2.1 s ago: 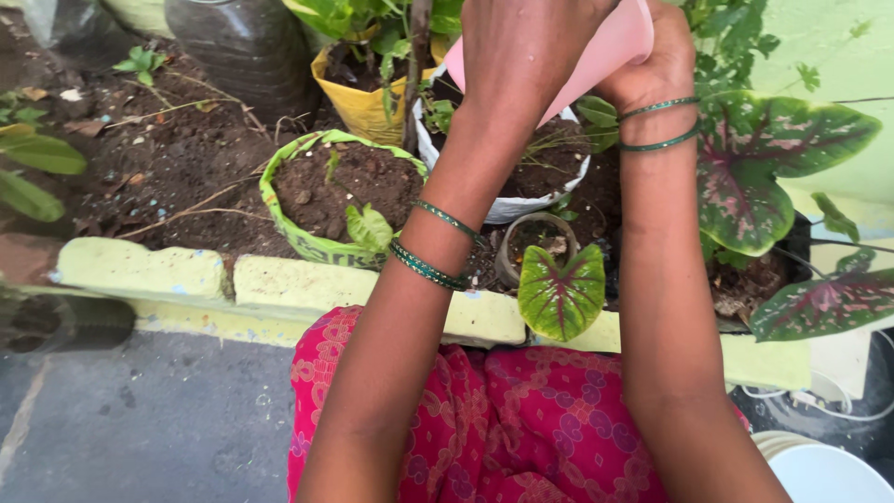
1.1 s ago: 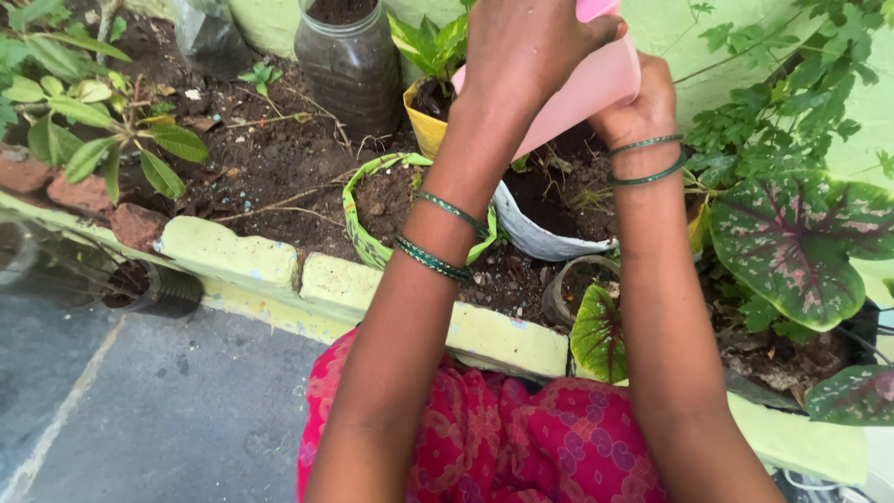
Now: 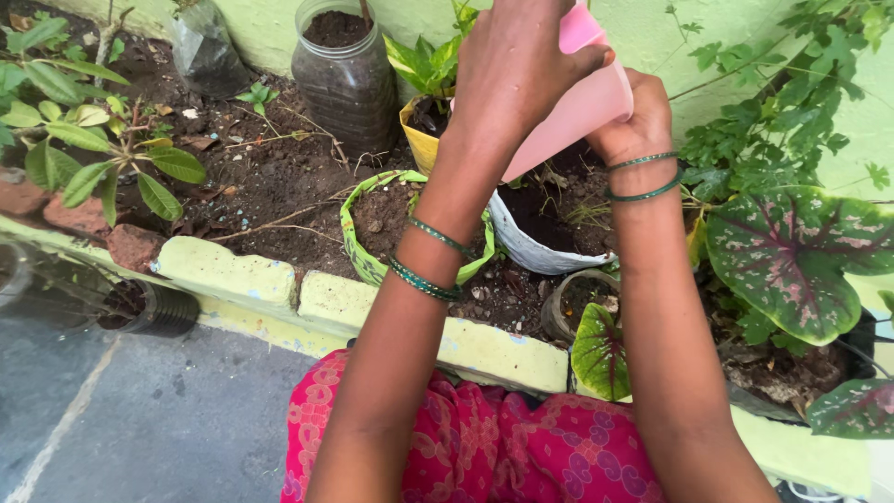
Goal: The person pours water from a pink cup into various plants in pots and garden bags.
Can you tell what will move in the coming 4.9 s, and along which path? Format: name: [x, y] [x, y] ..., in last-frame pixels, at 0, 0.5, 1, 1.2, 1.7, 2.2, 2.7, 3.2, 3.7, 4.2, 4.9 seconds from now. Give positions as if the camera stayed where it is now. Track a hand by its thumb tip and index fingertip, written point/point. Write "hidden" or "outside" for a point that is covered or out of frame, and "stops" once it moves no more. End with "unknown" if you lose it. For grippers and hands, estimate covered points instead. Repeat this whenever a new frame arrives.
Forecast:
pink plastic mug: [559, 92] [583, 94] [618, 90] [638, 90] [692, 95] [708, 99] [672, 98] [631, 101] [610, 110] [629, 113] [685, 116]
left hand: [603, 58]/[568, 8] [631, 59]/[587, 25] [668, 53]/[638, 6] [693, 51]/[660, 4] [755, 57]/[719, 16] [774, 59]/[734, 20] [736, 53]/[697, 20] [690, 62]/[658, 18] [673, 75]/[637, 25] [692, 79]/[658, 27] [750, 77]/[721, 26]
right hand: [609, 66]/[601, 56] [628, 70]/[625, 59] [658, 65]/[656, 56] [681, 66]/[682, 54] [737, 67]/[734, 56] [755, 71]/[755, 57] [714, 73]/[722, 55] [673, 75]/[673, 58] [652, 88]/[652, 73] [673, 92]/[674, 77] [727, 88]/[732, 73]

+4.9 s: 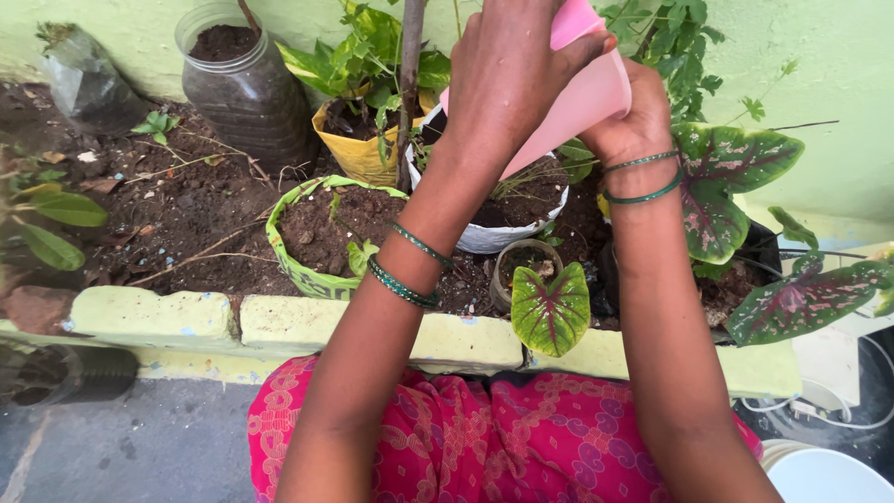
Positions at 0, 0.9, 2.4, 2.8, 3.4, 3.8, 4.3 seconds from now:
pink plastic mug: [556, 89] [576, 85] [525, 86] [556, 79] [576, 78] [555, 79] [530, 81]
left hand: [603, 43]/outside [626, 44]/[593, 1] [573, 44]/outside [608, 42]/outside [626, 39]/outside [604, 41]/outside [577, 42]/outside
right hand: [605, 56]/[606, 40] [624, 57]/[627, 41] [575, 60]/[581, 42] [606, 59]/[614, 42] [619, 54]/[625, 41] [602, 52]/[608, 39] [581, 55]/[586, 38]

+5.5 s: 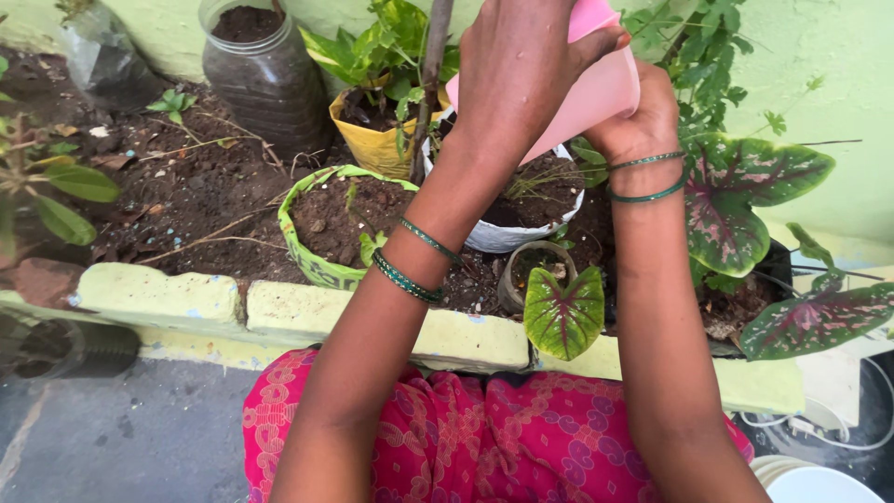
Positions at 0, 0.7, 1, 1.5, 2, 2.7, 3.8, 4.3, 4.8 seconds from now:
pink plastic mug: [564, 81] [630, 58] [670, 48] [694, 42] [687, 42] [704, 39] [733, 46] [735, 42] [724, 43]
left hand: [616, 37]/outside [681, 21]/[624, 11] [729, 14]/outside [754, 10]/outside [748, 9]/outside [764, 13]/outside [800, 27]/outside [803, 25]/outside [793, 22]/outside
right hand: [617, 58]/[619, 37] [662, 38]/[652, 30] [697, 40]/[690, 31] [721, 47]/[711, 35] [712, 45]/[708, 34] [734, 50]/[725, 39] [755, 62]/[752, 47] [757, 60]/[757, 47] [749, 55]/[744, 41]

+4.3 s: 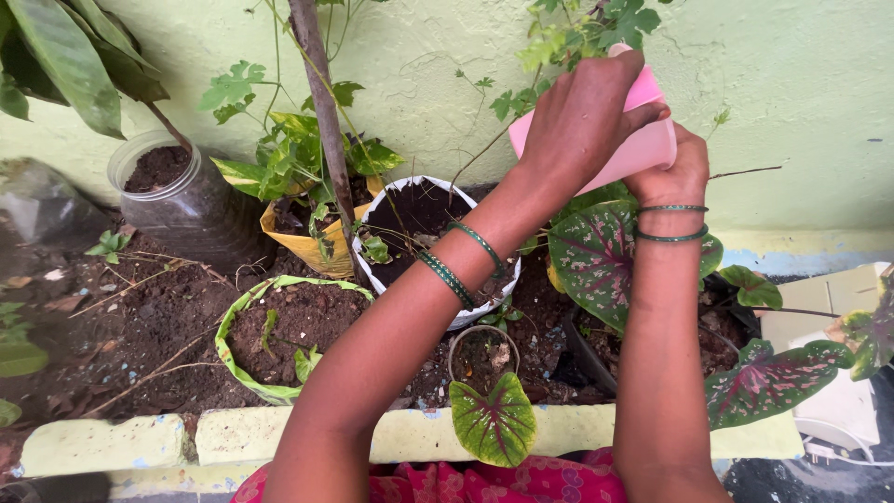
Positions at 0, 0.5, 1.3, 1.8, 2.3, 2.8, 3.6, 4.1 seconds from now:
pink plastic mug: [603, 131] [592, 135] [570, 157] [565, 190] [538, 222] [506, 217] [546, 162] [577, 152]
left hand: [662, 110]/[625, 84] [649, 111]/[611, 87] [621, 121]/[581, 101] [618, 150]/[572, 126] [592, 181]/[547, 150] [558, 176]/[508, 155] [597, 129]/[554, 114] [623, 123]/[582, 110]
right hand: [661, 115]/[657, 104] [650, 113]/[642, 101] [628, 123]/[622, 108] [630, 147]/[625, 123] [606, 161]/[601, 138] [575, 154]/[568, 135] [609, 125]/[603, 113] [643, 120]/[629, 113]

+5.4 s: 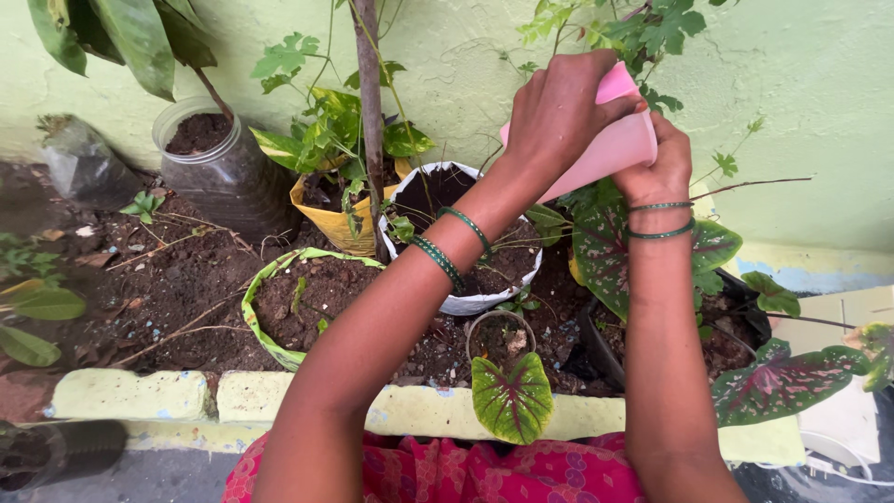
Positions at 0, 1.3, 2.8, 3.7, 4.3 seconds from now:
pink plastic mug: [590, 134] [606, 143] [620, 145] [575, 140] [574, 141]
left hand: [636, 103]/[606, 80] [653, 117]/[608, 103] [670, 117]/[625, 101] [620, 112]/[577, 99] [624, 109]/[578, 94]
right hand: [645, 113]/[639, 103] [675, 118]/[649, 113] [707, 114]/[647, 110] [659, 111]/[611, 107] [654, 115]/[624, 110]

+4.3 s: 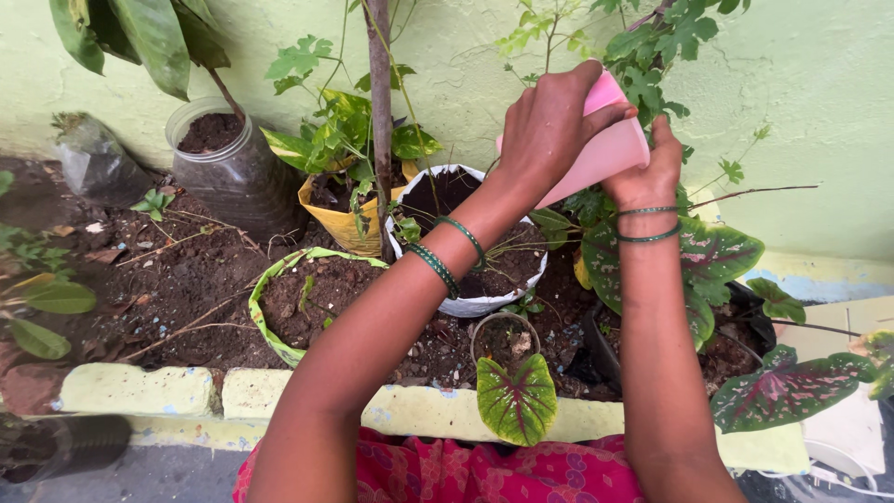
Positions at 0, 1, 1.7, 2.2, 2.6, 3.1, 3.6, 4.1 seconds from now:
pink plastic mug: [584, 140] [620, 142] [640, 147] [651, 142] [663, 145] [667, 144] [679, 148] [693, 149]
left hand: [635, 109]/[589, 94] [679, 109]/[631, 92] [702, 116]/[651, 99] [715, 112]/[666, 93] [730, 116]/[682, 99] [735, 113]/[683, 97] [750, 117]/[697, 102] [763, 120]/[711, 103]
right hand: [662, 117]/[633, 112] [693, 121]/[674, 110] [713, 131]/[688, 117] [721, 129]/[705, 114] [732, 133]/[719, 116] [734, 132]/[719, 112] [744, 137]/[731, 118] [749, 131]/[748, 120]

